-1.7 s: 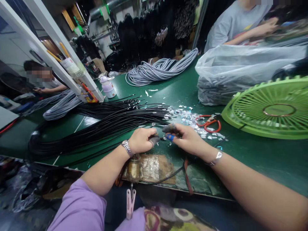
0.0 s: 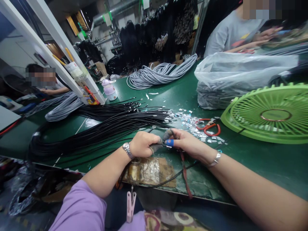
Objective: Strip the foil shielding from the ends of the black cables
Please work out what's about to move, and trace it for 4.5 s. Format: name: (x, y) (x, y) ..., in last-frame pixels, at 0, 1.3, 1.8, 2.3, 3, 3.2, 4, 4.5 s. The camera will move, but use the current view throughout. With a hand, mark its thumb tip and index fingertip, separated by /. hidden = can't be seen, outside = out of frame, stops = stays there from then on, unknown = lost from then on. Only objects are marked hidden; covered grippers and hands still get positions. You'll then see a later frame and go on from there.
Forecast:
black cable: (162, 142) (133, 151) outside (126, 219) (128, 214) (129, 213) outside (145, 170)
small black snips with red strap: (173, 137) (188, 138) (167, 171) (146, 205) (143, 197) (143, 197) (159, 229) (165, 172)
left hand: (159, 147)/(155, 148) (131, 162)/(132, 156) outside (130, 229)/(132, 216) (132, 223)/(133, 220) (131, 221)/(134, 218) outside (138, 180)/(141, 176)
right hand: (163, 143)/(165, 140) (173, 136)/(184, 147) outside (131, 209)/(141, 210) (130, 193)/(134, 201) (131, 194)/(137, 204) outside (146, 174)/(158, 180)

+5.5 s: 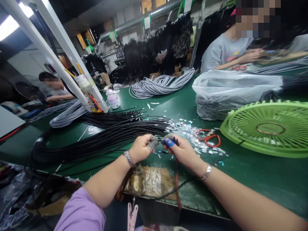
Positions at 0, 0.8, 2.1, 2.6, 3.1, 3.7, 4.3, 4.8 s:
small black snips with red strap: (176, 142) (175, 142) (175, 144) (170, 146) (169, 151) (168, 153) (170, 152) (171, 151)
left hand: (160, 142)/(155, 146) (162, 143)/(156, 147) (155, 134)/(156, 142) (153, 142)/(154, 141) (149, 147)/(152, 142) (150, 147)/(152, 144) (153, 144)/(154, 142) (159, 141)/(152, 146)
right hand: (164, 139)/(164, 144) (161, 140)/(163, 142) (162, 140)/(167, 151) (164, 140)/(162, 147) (162, 143)/(163, 153) (160, 144)/(163, 153) (159, 144)/(165, 154) (161, 145)/(160, 151)

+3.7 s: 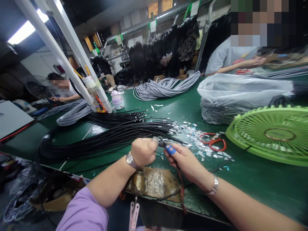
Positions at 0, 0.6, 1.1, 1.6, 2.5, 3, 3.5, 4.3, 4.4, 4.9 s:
small black snips with red strap: (171, 154) (173, 154) (174, 153) (177, 147) (178, 142) (179, 143) (177, 147) (176, 152) (176, 152) (181, 142)
left hand: (153, 148)/(156, 145) (156, 146)/(157, 144) (163, 142)/(155, 147) (163, 146)/(157, 150) (164, 148)/(161, 149) (163, 146)/(160, 149) (166, 149)/(160, 151) (166, 143)/(160, 148) stops
right hand: (164, 145)/(167, 154) (163, 145)/(168, 155) (164, 146)/(163, 152) (165, 144)/(168, 146) (166, 145)/(167, 139) (166, 145)/(168, 138) (168, 147)/(165, 139) (177, 152)/(163, 148) (177, 151)/(164, 148) (171, 140)/(168, 138)

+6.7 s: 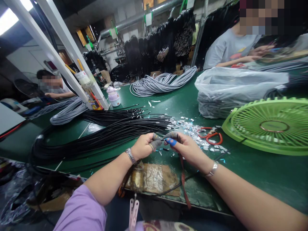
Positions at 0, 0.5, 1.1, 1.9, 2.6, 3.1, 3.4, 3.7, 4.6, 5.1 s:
small black snips with red strap: (178, 140) (179, 140) (177, 141) (176, 140) (175, 140) (172, 136) (173, 142) stops
left hand: (165, 141)/(160, 145) (167, 144)/(162, 146) (167, 146)/(163, 146) (165, 143)/(160, 145) (160, 145)/(158, 147) (160, 137)/(156, 142) (161, 138)/(156, 143) (162, 139)/(156, 144) (159, 140)/(156, 141) (157, 143)/(156, 142)
right hand: (165, 139)/(165, 140) (166, 141)/(166, 141) (167, 138)/(167, 143) (166, 139)/(165, 143) (163, 139)/(164, 142) (168, 138)/(163, 133) (167, 141)/(162, 139) (167, 142)/(162, 140) (165, 143)/(161, 144) (163, 142)/(159, 144)

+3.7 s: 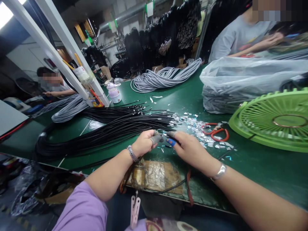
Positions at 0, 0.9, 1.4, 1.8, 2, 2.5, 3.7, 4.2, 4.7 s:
left hand: (164, 136)/(157, 141) (161, 137)/(158, 138) (159, 140)/(158, 139) (160, 140)/(157, 139) (160, 139)/(157, 139) (156, 139)/(157, 139) (162, 131)/(157, 137) (164, 134)/(156, 137) (160, 137)/(159, 137)
right hand: (169, 139)/(164, 137) (167, 139)/(162, 141) (165, 139)/(161, 141) (164, 139)/(158, 141) (164, 139)/(159, 142) (165, 139)/(163, 144) (166, 139)/(161, 139) (165, 139)/(160, 142) (165, 140)/(159, 141)

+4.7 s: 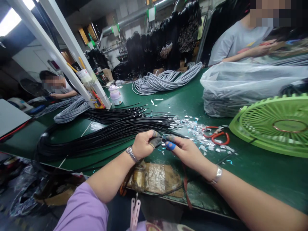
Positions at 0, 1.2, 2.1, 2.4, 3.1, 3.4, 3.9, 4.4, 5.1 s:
black cable: (162, 137) (161, 138) (161, 146) (161, 143) stops
small black snips with red strap: (177, 145) (177, 145) (175, 151) (179, 151) (173, 140) (174, 141) (175, 144) stops
left hand: (161, 139)/(160, 140) (164, 135)/(157, 140) (161, 150)/(158, 150) (161, 144)/(158, 145) (168, 143)/(163, 147) (168, 143)/(162, 147) (167, 144)/(161, 145) (166, 143)/(161, 144) (168, 145)/(161, 146)
right hand: (166, 142)/(159, 144) (167, 142)/(162, 144) (177, 149)/(166, 152) (172, 148)/(166, 146) (167, 139)/(168, 143) (165, 142)/(167, 143) (163, 146)/(165, 145) (164, 146)/(164, 145) (170, 146)/(166, 147)

